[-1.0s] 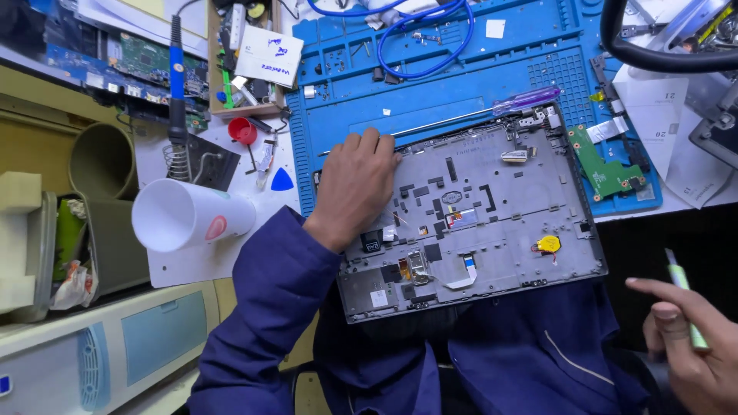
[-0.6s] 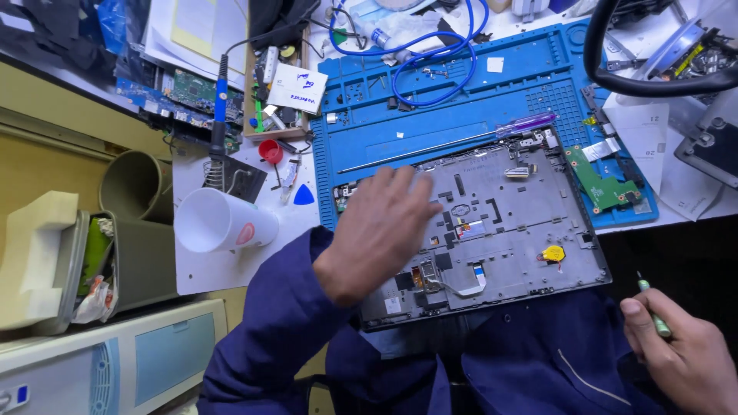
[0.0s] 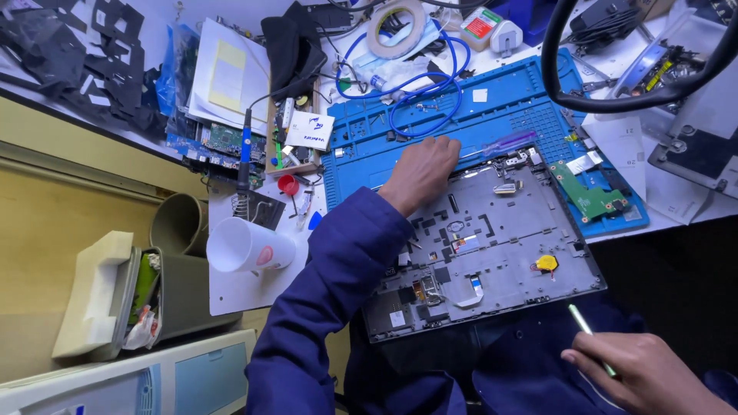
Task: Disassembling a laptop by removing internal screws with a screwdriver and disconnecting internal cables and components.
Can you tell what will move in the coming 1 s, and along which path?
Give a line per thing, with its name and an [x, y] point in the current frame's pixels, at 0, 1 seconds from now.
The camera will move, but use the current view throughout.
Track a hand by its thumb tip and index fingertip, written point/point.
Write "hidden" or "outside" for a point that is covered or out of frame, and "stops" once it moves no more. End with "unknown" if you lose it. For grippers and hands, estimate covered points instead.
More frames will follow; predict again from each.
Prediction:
long purple-handled screwdriver: [465, 157] [450, 105]
small green screwdriver: [588, 335] [567, 337]
left hand: [432, 161]/[447, 164] [440, 190]/[427, 186]
right hand: [569, 365]/[582, 370] [551, 325]/[536, 317]

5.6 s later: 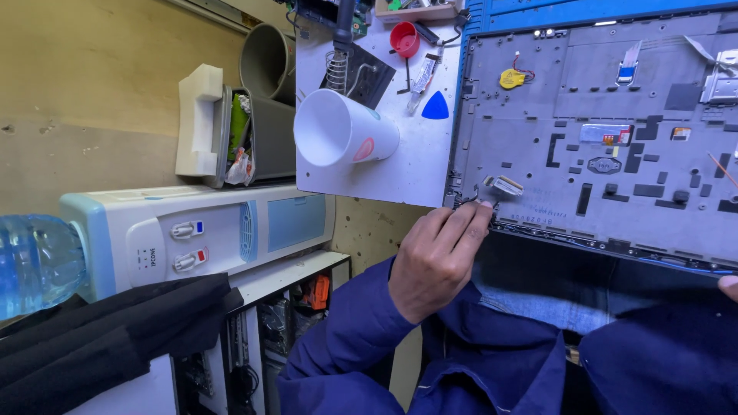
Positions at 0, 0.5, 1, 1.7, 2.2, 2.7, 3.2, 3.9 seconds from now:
open gray laptop chassis: [617, 136] [620, 143] [620, 143] [611, 139] [607, 140] [590, 142] [540, 143] [533, 151]
left hand: [483, 225]/[492, 205] [477, 226]/[481, 209] [475, 225]/[478, 209] [466, 221]/[478, 205] [464, 222]/[475, 207] [464, 229]/[465, 200] [465, 226]/[440, 205] [465, 227]/[443, 210]

